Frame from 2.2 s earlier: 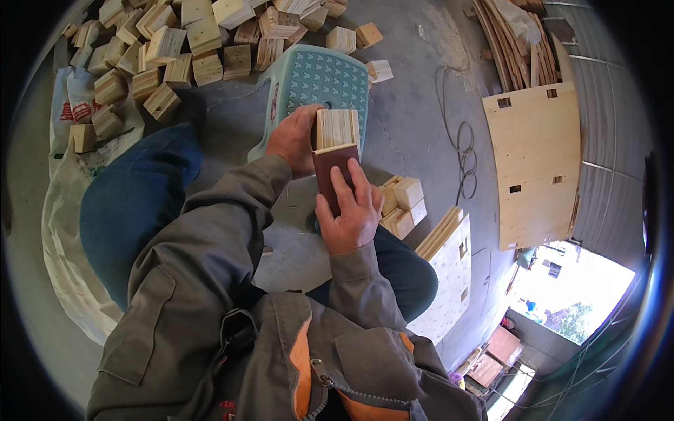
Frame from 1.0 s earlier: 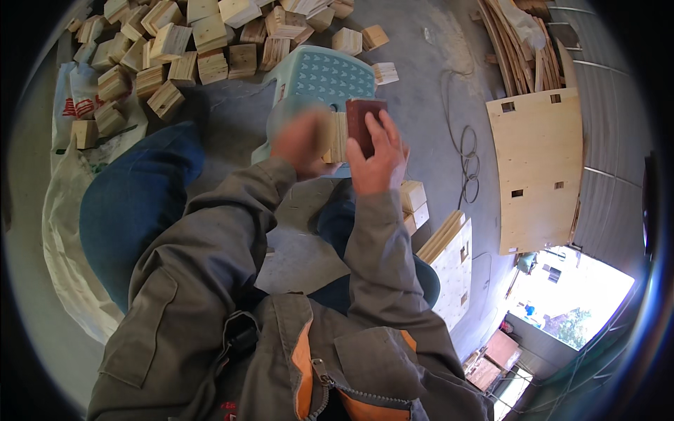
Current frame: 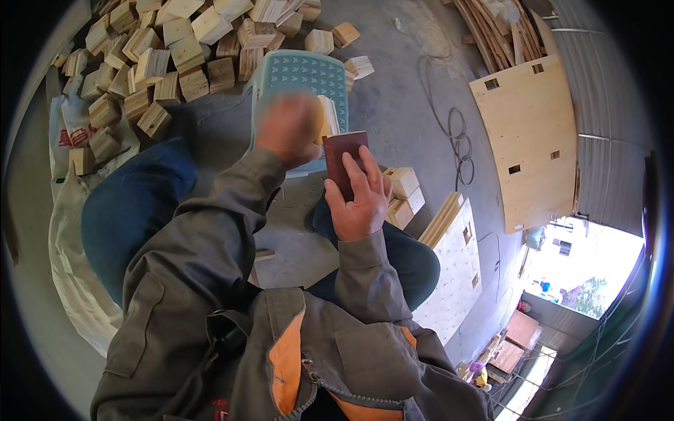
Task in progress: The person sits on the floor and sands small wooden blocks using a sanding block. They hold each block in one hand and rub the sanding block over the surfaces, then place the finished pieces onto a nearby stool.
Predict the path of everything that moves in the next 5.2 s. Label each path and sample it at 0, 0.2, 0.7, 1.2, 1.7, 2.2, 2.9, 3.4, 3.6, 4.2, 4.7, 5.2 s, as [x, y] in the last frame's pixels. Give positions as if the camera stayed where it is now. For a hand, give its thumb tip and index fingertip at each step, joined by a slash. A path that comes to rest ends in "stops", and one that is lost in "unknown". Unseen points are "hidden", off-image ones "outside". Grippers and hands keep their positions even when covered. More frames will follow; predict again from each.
layered plywood block: [324, 119] [321, 114] [321, 120] [325, 121] [321, 116] [324, 121] [306, 130] [297, 145] [294, 142] [293, 132] [305, 133] [306, 133]
dark red sanding block: [347, 163] [343, 147] [342, 109] [354, 169] [345, 134] [377, 108] [418, 147] [423, 153] [424, 156] [375, 156] [330, 170] [331, 170]
left hand: [319, 144]/[313, 96] [322, 140]/[315, 95] [325, 138]/[312, 93] [321, 140]/[313, 97] [320, 136]/[314, 96] [321, 141]/[314, 98] [296, 148]/[308, 108] [287, 171]/[297, 139] [282, 166]/[278, 115] [291, 162]/[275, 108] [303, 160]/[287, 111] [304, 159]/[287, 112]
right hand: [331, 186]/[346, 156] [329, 170]/[338, 141] [331, 131]/[336, 102] [341, 193]/[348, 164] [333, 158]/[338, 128] [367, 117]/[383, 93] [407, 153]/[431, 135] [414, 158]/[438, 140] [415, 162]/[439, 144] [364, 176]/[384, 146] [317, 195]/[329, 165] [313, 192]/[328, 166]

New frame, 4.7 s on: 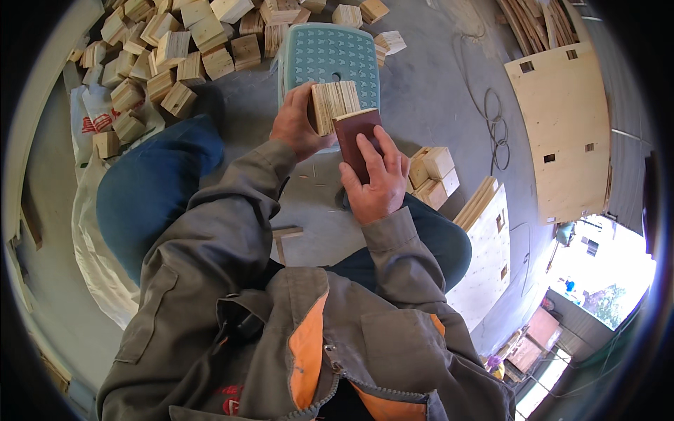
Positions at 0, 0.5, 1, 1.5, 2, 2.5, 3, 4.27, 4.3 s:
layered plywood block: [334, 105] [335, 105] [336, 108] [329, 108] [331, 109] [320, 108] [337, 105] stops
dark red sanding block: [360, 143] [359, 143] [372, 113] [354, 114] [355, 79] [339, 101] [348, 144] [356, 78] [358, 70]
right hand: [346, 169]/[358, 138] [342, 166]/[358, 139] [349, 133]/[373, 106] [336, 137]/[355, 107] [342, 100]/[357, 71] [329, 124]/[338, 94] [336, 169]/[348, 138] [345, 97]/[358, 71] [346, 87]/[358, 62]

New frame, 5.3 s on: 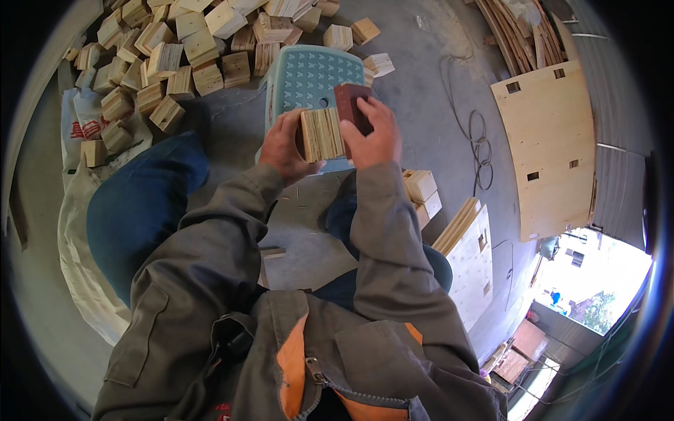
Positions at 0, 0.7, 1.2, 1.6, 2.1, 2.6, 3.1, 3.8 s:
layered plywood block: [322, 134] [323, 133] [326, 134] [324, 132] [299, 125] [285, 151] [319, 207] [451, 198]
dark red sanding block: [354, 114] [367, 164] [349, 83] [375, 138] [339, 117] [354, 135] stops
left hand: [319, 160]/[306, 110] [319, 160]/[306, 110] [320, 160]/[307, 110] [320, 160]/[304, 108] [297, 158]/[275, 99] [282, 148]/[284, 150] [312, 223]/[323, 183] [276, 145]/[280, 132]
right hand: [344, 126]/[359, 102] [350, 183]/[363, 156] [340, 98]/[350, 73] [367, 141]/[383, 127] [329, 127]/[348, 110] [331, 191]/[359, 163] [320, 248]/[357, 190] [441, 224]/[475, 200]

